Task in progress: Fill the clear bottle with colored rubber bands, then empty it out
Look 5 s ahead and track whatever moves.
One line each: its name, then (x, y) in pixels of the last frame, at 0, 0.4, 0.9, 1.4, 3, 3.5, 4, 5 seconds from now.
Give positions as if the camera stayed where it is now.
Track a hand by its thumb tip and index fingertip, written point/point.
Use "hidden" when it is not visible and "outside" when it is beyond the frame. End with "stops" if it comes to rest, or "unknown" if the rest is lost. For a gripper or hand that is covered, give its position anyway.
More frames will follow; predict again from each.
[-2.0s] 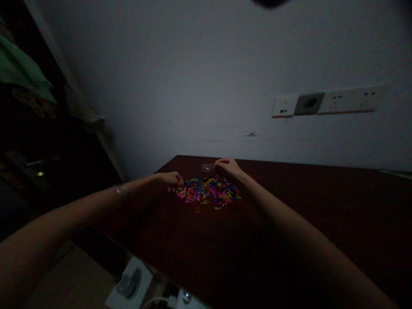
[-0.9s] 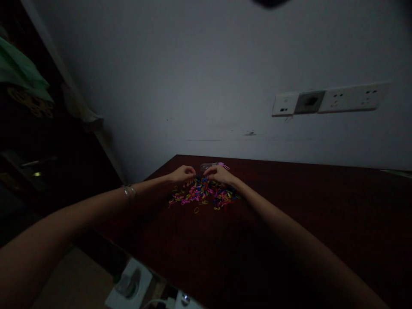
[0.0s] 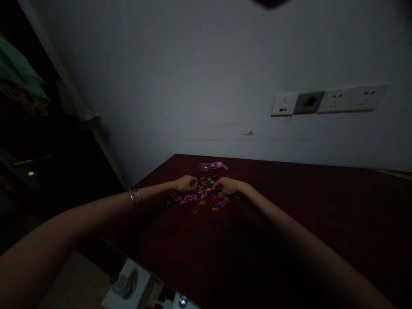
left hand: (193, 190)/(195, 188) (184, 176)/(183, 179) (185, 172)/(182, 172) (188, 170)/(185, 166) (190, 157)/(188, 160) (249, 157)/(250, 164) (271, 187)/(271, 180) (267, 187)/(266, 181)
right hand: (221, 198)/(213, 192) (214, 173)/(211, 172) (235, 172)/(233, 173) (216, 180)/(214, 182) (268, 186)/(265, 187) (269, 185)/(265, 186) (291, 190)/(292, 182) (291, 190)/(291, 185)

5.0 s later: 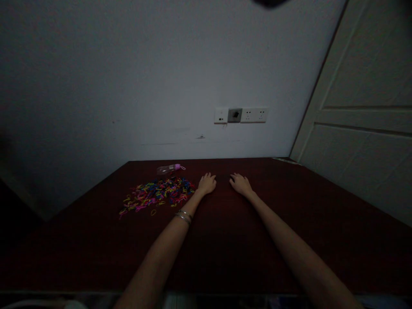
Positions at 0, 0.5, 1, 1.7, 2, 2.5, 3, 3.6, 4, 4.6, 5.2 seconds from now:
colored rubber bands: (160, 193) (160, 193) (160, 193) (160, 193) (160, 193) (160, 193) (160, 193) (155, 194) (156, 194) (157, 193) (168, 189)
left hand: (215, 181)/(215, 176) (215, 181)/(215, 176) (212, 180)/(212, 176) (206, 175)/(204, 173) (206, 180)/(205, 177) (205, 180)/(205, 177) (174, 176)/(177, 176) (153, 199)/(152, 185) (156, 200)/(155, 188) (154, 196)/(150, 198) (167, 174)/(165, 180)
right hand: (231, 180)/(231, 176) (231, 180)/(231, 176) (230, 179)/(231, 176) (230, 179)/(231, 176) (230, 179)/(231, 176) (230, 179)/(230, 175) (187, 192)/(186, 178) (160, 198)/(163, 181) (162, 195)/(164, 187) (163, 194)/(165, 189) (182, 171)/(182, 170)

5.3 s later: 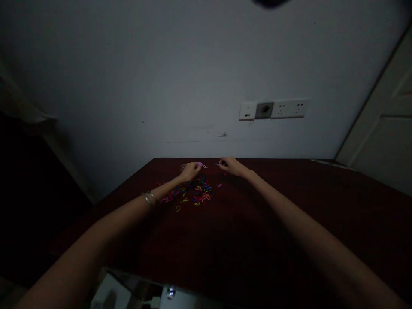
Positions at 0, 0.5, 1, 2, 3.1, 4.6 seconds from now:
colored rubber bands: (194, 188) (184, 187) (181, 188) (190, 190) (178, 192) (246, 180)
left hand: (201, 166)/(199, 172) (241, 163)/(236, 169) (238, 168)/(240, 167) unknown
right hand: (219, 166)/(219, 166) (257, 170)/(257, 169) (255, 168)/(252, 168) (214, 194)/(210, 178) (180, 194)/(182, 181) (253, 165)/(249, 163)

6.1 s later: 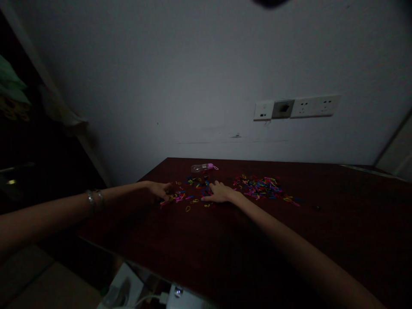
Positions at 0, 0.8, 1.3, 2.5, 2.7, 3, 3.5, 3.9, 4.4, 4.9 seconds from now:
colored rubber bands: (196, 191) (201, 190) (248, 183) (257, 187) stops
left hand: (168, 200)/(176, 191) (181, 198)/(182, 196) (226, 167)/(228, 166) unknown
right hand: (202, 200)/(209, 191) (211, 202)/(208, 199) (243, 172)/(241, 172) (230, 172)/(228, 170) (215, 176)/(212, 176) (203, 180)/(203, 176) (199, 191)/(197, 188) (208, 190)/(205, 191) (248, 176)/(242, 176) (254, 171)/(248, 172)

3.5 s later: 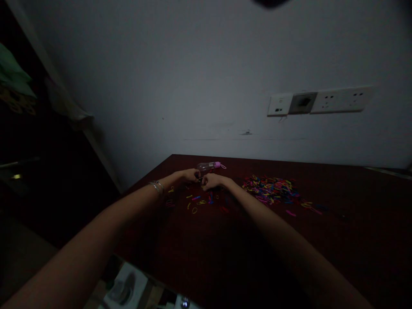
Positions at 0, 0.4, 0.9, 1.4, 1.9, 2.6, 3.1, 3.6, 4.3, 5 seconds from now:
colored rubber bands: (269, 190) (270, 189) (266, 189) (267, 188) (273, 188) (273, 188) (269, 190) (270, 190) (267, 189) (259, 189)
left hand: (196, 183)/(200, 179) (197, 181)/(198, 182) (234, 172)/(235, 172) (256, 163)/(258, 167) (219, 165)/(220, 170) (172, 203)/(173, 196) (168, 206)/(173, 195) (175, 210)/(181, 204) (224, 173)/(228, 170) (218, 183)/(219, 183)
right hand: (206, 191)/(203, 187) (215, 190)/(212, 191) (259, 176)/(253, 177) (268, 172)/(261, 172) (231, 197)/(222, 182) (212, 205)/(206, 192) (204, 209)/(197, 200) (212, 202)/(210, 203) (274, 170)/(270, 168) (266, 185)/(266, 185)

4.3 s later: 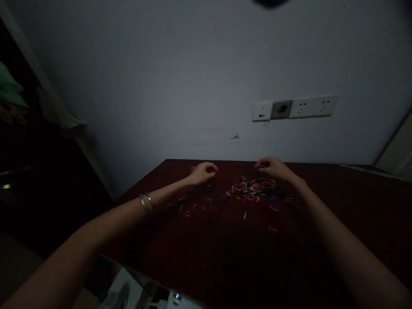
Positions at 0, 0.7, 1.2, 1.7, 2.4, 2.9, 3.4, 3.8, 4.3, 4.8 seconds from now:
left hand: (214, 175)/(218, 172) (209, 184)/(210, 185) (181, 206)/(184, 199) (181, 209)/(180, 202) (192, 212)/(194, 204) (186, 211)/(189, 212) (216, 182)/(218, 182) (246, 170)/(246, 171) (214, 157)/(216, 155) (174, 182)/(180, 175)
right hand: (259, 170)/(256, 169) (254, 185)/(254, 185) (263, 174)/(267, 177) (255, 179)/(255, 171) (211, 213)/(208, 199) (213, 207)/(211, 209) (243, 178)/(240, 180) (263, 170)/(256, 170) (233, 173)/(226, 172) (206, 179)/(203, 177)

